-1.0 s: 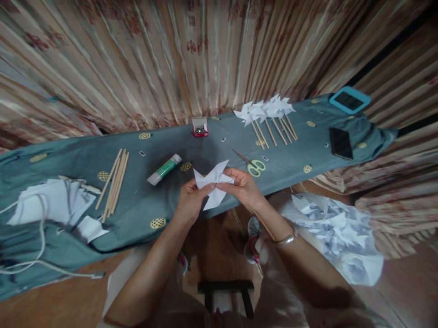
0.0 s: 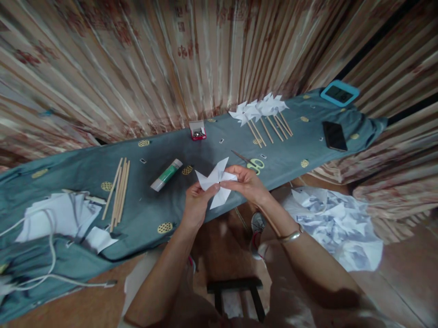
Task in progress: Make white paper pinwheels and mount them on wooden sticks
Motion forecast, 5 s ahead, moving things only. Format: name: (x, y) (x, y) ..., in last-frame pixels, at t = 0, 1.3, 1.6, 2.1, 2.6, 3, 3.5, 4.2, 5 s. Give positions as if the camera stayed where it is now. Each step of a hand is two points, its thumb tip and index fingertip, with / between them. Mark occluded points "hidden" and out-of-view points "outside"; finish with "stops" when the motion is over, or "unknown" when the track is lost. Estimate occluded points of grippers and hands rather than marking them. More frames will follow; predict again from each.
white paper pinwheel: (218, 183) (205, 188) (205, 188) (210, 189) (211, 188) (216, 187) (229, 189) (217, 216) (217, 201)
wooden stick: hidden hidden hidden hidden hidden (123, 187) (183, 204) (216, 219) (219, 219)
left hand: (224, 186)/(217, 182) (210, 188)/(206, 188) (147, 174)/(151, 171) (123, 188)/(123, 186) (126, 187)/(126, 186) (128, 187)/(127, 186) (184, 202)/(182, 201) (219, 222)/(217, 220) (222, 216)/(218, 223)
right hand: (219, 185)/(223, 178) (205, 191)/(205, 186) (205, 191)/(205, 187) (211, 191)/(210, 187) (211, 192)/(209, 186) (217, 188)/(215, 184) (232, 192)/(230, 187) (222, 214)/(217, 215) (224, 200)/(219, 200)

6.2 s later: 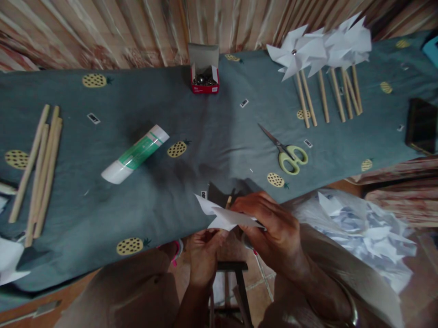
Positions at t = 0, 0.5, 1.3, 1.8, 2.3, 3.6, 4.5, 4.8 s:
white paper pinwheel: (225, 216) (224, 214) (224, 207) (224, 196) (217, 214) (211, 215) (208, 212) (207, 222)
wooden stick: (222, 231) (221, 230) (223, 232) (223, 229) (215, 259) (220, 274) (223, 272) (224, 277)
left hand: (226, 231)/(220, 233) (227, 230)/(220, 235) (227, 231)/(220, 234) (227, 235)/(222, 228) (227, 266)/(217, 244) (227, 268)/(219, 251) (230, 263)/(222, 252) (230, 270)/(222, 256)
right hand: (241, 215)/(231, 214) (240, 213)/(231, 213) (231, 209)/(228, 206) (223, 206)/(224, 202) (217, 234)/(222, 213) (209, 222)/(223, 210) (213, 213)/(224, 206) (208, 232)/(220, 217)

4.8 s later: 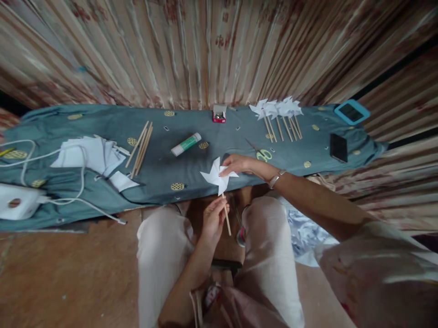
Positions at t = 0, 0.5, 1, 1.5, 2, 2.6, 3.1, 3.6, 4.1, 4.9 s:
white paper pinwheel: (218, 175) (224, 141) (247, 129) (235, 118) (234, 117) (246, 128) (244, 127) (241, 125) (242, 126) (237, 121)
wooden stick: (225, 206) (226, 176) (241, 157) (232, 147) (231, 147) (234, 153) (233, 153) (233, 151) (232, 152) (230, 148)
left hand: (229, 199)/(224, 198) (233, 170)/(226, 169) (248, 152)/(241, 153) (237, 144)/(232, 143) (236, 143)/(230, 143) (241, 151)/(236, 149) (239, 150)/(235, 149) (239, 148)/(233, 148) (239, 149)/(233, 148) (236, 145)/(229, 145)
right hand: (219, 179)/(224, 175) (247, 134)/(239, 144) (258, 127)/(256, 132) (244, 126)/(243, 133) (240, 128)/(238, 136) (264, 122)/(257, 131) (258, 127)/(255, 135) (257, 126)/(249, 139) (258, 125)/(254, 132) (248, 129)/(246, 136)

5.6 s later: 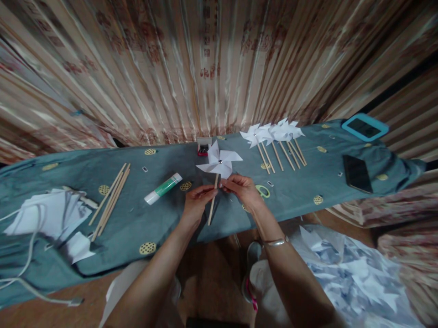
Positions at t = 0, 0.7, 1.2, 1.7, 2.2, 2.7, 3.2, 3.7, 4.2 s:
white paper pinwheel: (220, 161) (226, 167) (229, 170) (228, 169) (226, 166) (222, 163) (224, 164) (222, 164) (230, 169)
wooden stick: (214, 194) (216, 200) (217, 203) (217, 201) (216, 199) (215, 197) (217, 197) (215, 198) (217, 203)
left hand: (221, 191)/(215, 188) (222, 197)/(218, 192) (225, 200)/(220, 197) (224, 199)/(220, 195) (223, 196)/(218, 192) (221, 194)/(216, 190) (223, 195)/(218, 190) (222, 195)/(217, 192) (226, 200)/(221, 196)
right hand: (220, 181)/(222, 186) (252, 164)/(249, 169) (241, 170)/(239, 173) (250, 166)/(243, 174) (242, 170)/(236, 175) (231, 178)/(228, 183) (222, 182)/(223, 191) (248, 169)/(246, 179) (244, 170)/(243, 167)

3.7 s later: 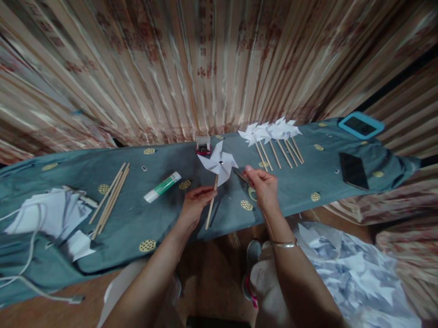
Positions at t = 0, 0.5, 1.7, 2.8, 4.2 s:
right hand: (245, 167)/(244, 177) (241, 168)/(241, 165) (228, 180)/(231, 184) (235, 172)/(233, 182) (224, 181)/(228, 187)

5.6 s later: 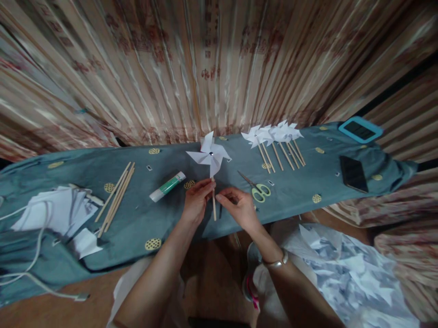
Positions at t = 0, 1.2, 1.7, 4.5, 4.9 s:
white paper pinwheel: (211, 153) (252, 133) (250, 136) (234, 144) (234, 144)
wooden stick: (214, 189) (259, 155) (259, 156) (247, 165) (247, 165)
left hand: (218, 184)/(213, 181) (207, 186)/(206, 185) (207, 187)/(207, 187) unknown
right hand: (216, 196)/(218, 198) (261, 169)/(262, 172) (260, 164)/(265, 165) (209, 199)/(209, 192) (209, 199)/(209, 191)

